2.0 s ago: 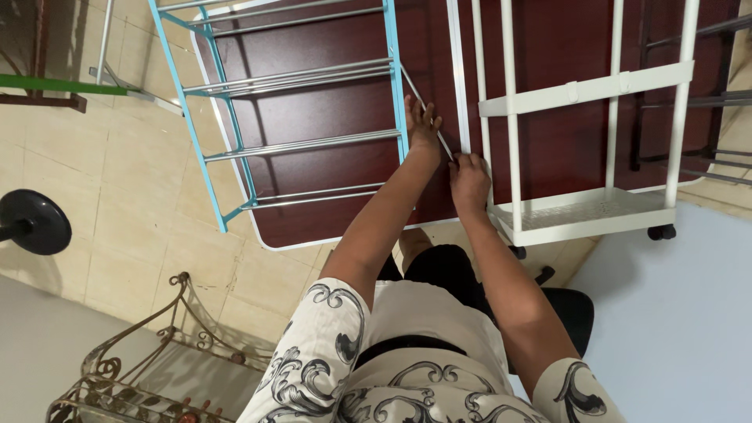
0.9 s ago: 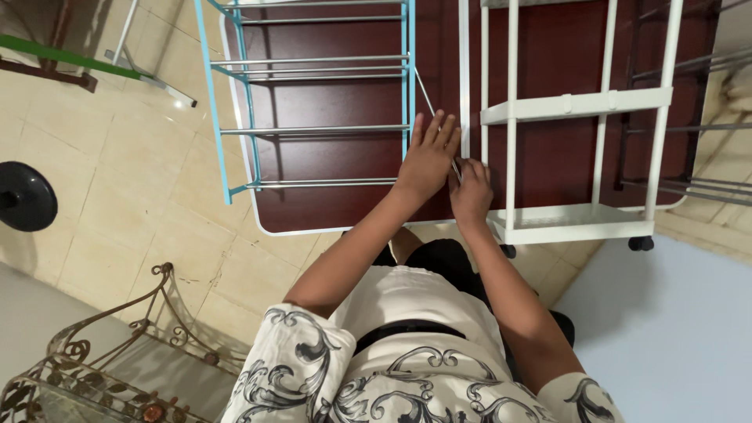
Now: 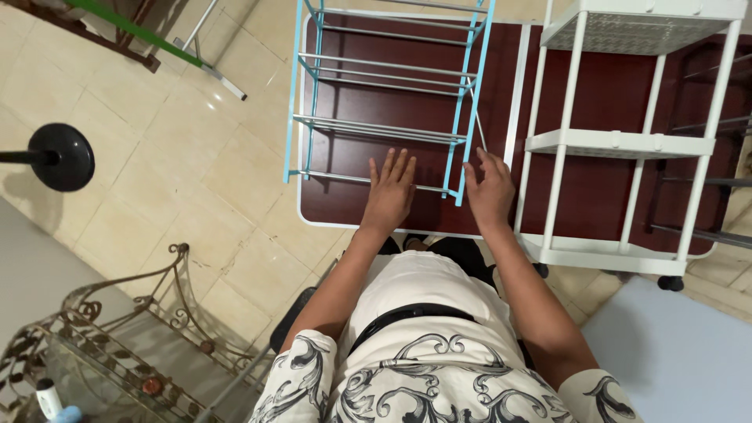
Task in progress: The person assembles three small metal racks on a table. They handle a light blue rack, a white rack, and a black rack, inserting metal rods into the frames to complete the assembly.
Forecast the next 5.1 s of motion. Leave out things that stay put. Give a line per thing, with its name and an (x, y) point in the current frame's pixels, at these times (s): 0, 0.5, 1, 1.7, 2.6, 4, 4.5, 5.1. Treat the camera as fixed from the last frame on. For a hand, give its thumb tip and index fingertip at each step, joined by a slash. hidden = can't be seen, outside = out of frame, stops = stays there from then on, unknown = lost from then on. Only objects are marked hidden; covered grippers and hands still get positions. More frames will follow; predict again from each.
light blue shoe rack: (388, 92) (393, 87) (380, 89) (358, 118) (356, 122) (347, 127) (352, 126) (352, 129)
silver metal rod: (381, 128) (390, 128) (376, 128) (356, 159) (353, 166) (350, 170) stops
left hand: (412, 184)/(412, 158) (383, 140)/(393, 114) (358, 137)/(376, 118) (359, 168)/(371, 154) (431, 180)/(426, 173) (433, 179)/(416, 183) (429, 180)/(425, 177) (439, 177)/(431, 185)
right hand: (465, 166)/(478, 150) (467, 143)/(478, 129) (458, 139)/(464, 125) (432, 176)/(441, 162) (431, 193)/(440, 169) stops

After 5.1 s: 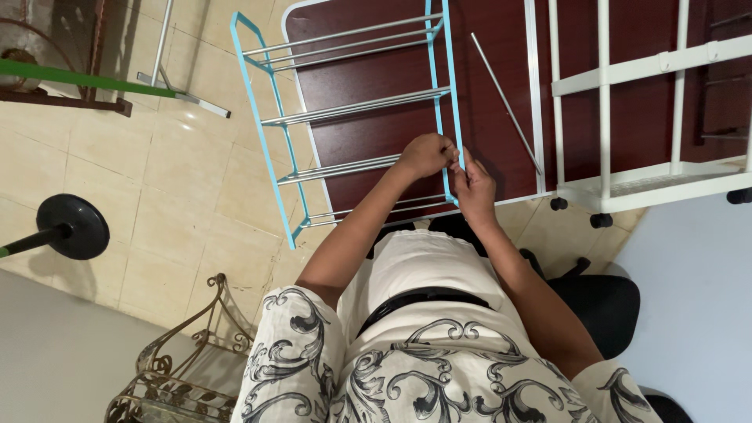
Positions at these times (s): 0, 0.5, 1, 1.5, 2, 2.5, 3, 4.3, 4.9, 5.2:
light blue shoe rack: (355, 122) (357, 121) (359, 121) (372, 119) (380, 115) (367, 114) (393, 114) (401, 120) stops
silver metal rod: (368, 168) (369, 165) (373, 167) (381, 167) (378, 170) (357, 176) (368, 177) (381, 178) stops
left hand: (461, 149)/(452, 160) (466, 155)/(457, 162) (453, 163)/(459, 154) (424, 175)/(431, 152) (383, 188)/(388, 160) (318, 204)/(309, 177) (284, 207)/(268, 183) (298, 210)/(284, 189) stops
right hand: (457, 171)/(459, 145) (460, 169)/(463, 146) (460, 168)/(465, 146) (461, 170)/(468, 148) (432, 175)/(430, 162) (384, 180)/(379, 168) (327, 188)/(321, 175) (289, 192)/(290, 183) stops

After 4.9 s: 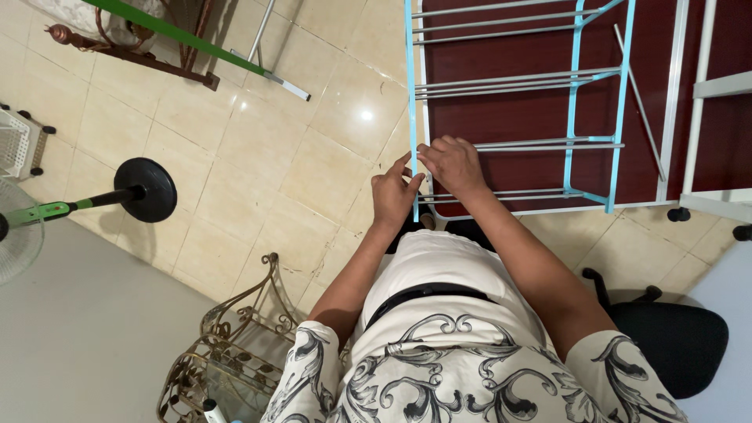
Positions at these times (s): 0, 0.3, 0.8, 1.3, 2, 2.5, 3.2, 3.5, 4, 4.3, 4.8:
light blue shoe rack: (515, 103) (517, 104) (514, 102) (504, 100) (458, 104) stops
silver metal rod: (522, 148) (524, 152) (524, 146) (519, 154) (519, 141) (561, 135) (627, 98) (623, 88) (603, 94) (598, 100) (596, 94)
left hand: (424, 177)/(412, 153) (424, 177)/(412, 153) (420, 168)/(411, 145) (416, 158)/(417, 150) (465, 144)/(478, 111) (523, 113)/(545, 95) (628, 83)/(648, 67) (638, 75)/(655, 49) (613, 73)/(626, 47) (616, 73)/(626, 48) (613, 76)/(634, 45)
right hand: (418, 158)/(421, 149) (419, 158)/(424, 150) (445, 159)/(432, 139) (462, 157)/(459, 145) (573, 156)/(570, 142) (624, 165)/(632, 152) (678, 148)/(683, 140) (685, 127)/(686, 118) (666, 109)/(668, 102) (647, 118)/(649, 113) (641, 117)/(645, 110)

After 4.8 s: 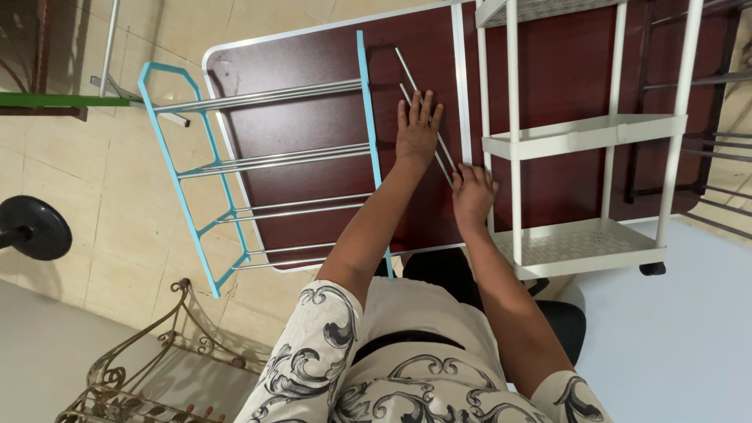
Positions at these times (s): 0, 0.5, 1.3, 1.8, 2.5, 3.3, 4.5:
light blue shoe rack: (277, 172) (277, 172) (277, 172) (277, 172) (275, 188) (268, 197) (272, 199)
left hand: (425, 135)/(440, 103) (427, 148)/(437, 110) (357, 198)/(346, 164) (328, 187)/(330, 161) (341, 188)/(340, 184) (328, 198)/(328, 197) (337, 206)/(330, 201)
right hand: (456, 174)/(461, 166) (450, 177)/(458, 165) (387, 193)/(393, 176) (354, 187)/(366, 164) (346, 206)/(345, 178) (333, 214)/(331, 198) (335, 220)/(334, 209)

